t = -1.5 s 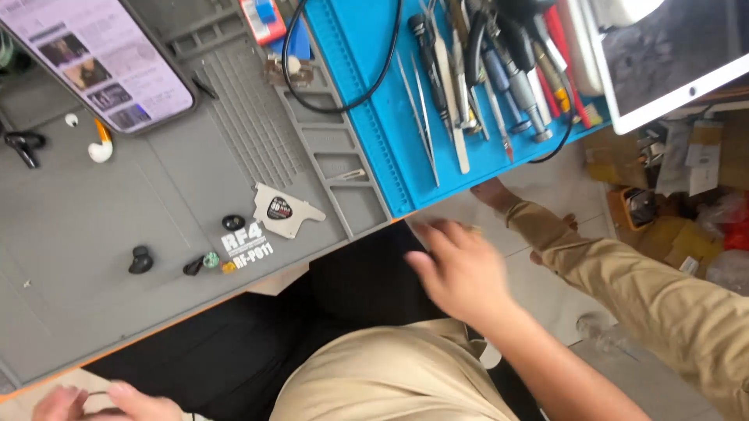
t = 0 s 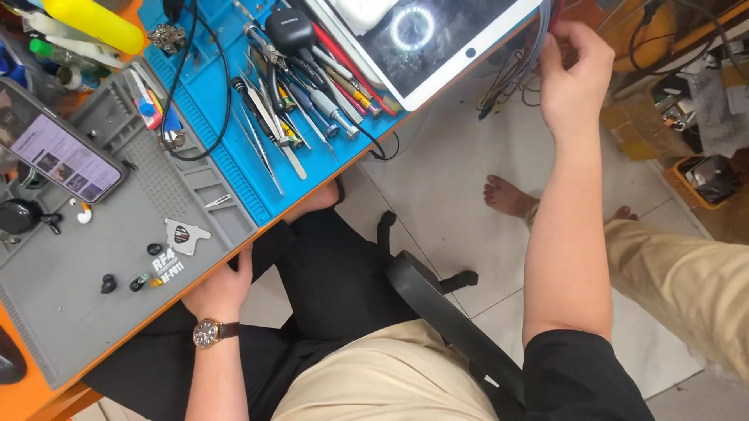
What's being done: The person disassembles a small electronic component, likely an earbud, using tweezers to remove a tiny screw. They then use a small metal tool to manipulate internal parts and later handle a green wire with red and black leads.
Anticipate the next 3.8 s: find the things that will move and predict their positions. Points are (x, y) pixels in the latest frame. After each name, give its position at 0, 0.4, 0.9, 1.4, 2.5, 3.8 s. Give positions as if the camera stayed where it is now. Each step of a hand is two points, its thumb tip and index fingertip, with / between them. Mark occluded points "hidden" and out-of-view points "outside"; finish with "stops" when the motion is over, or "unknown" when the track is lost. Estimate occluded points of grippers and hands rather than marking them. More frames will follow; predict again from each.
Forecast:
green test probe with red lead: (487, 105) (482, 122) (484, 123) (471, 107) (468, 135) (358, 378)
left hand: (246, 243)/(208, 230) (243, 245)/(210, 238) (240, 243)/(211, 228) (241, 241)/(212, 229) (237, 242)/(210, 235) (223, 367)/(253, 306)
right hand: (550, 37)/(538, 35) (547, 57)/(548, 53) (567, 55)/(568, 59) (548, 25)/(552, 38) (544, 62)/(530, 77) (391, 374)/(377, 372)

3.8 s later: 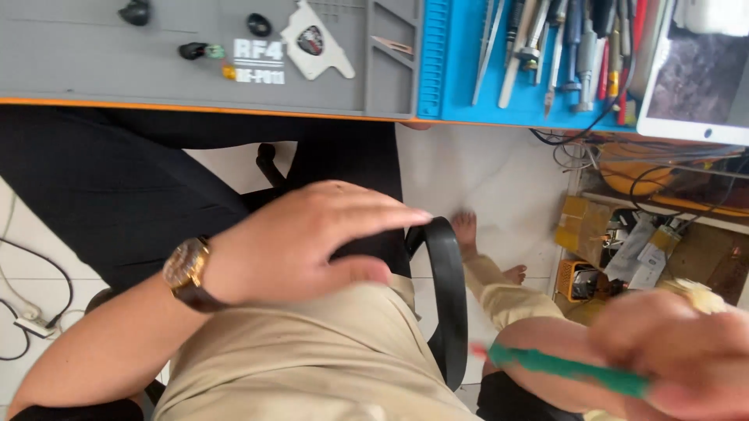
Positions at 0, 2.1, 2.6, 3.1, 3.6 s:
green test probe with red lead: (568, 370) (276, 13) (254, 11) (247, 17) (215, 46)
green test probe with black lead: hidden (325, 76) (330, 80) (316, 66) (338, 95)
left hand: (387, 271)/(422, 216) (227, 23)/outside (221, 17)/outside (215, 10)/outside (185, 30)/outside
right hand: (614, 386)/(649, 391) (287, 61)/(307, 56) (287, 64)/(310, 59) (265, 57)/(297, 49) (275, 75)/(292, 64)

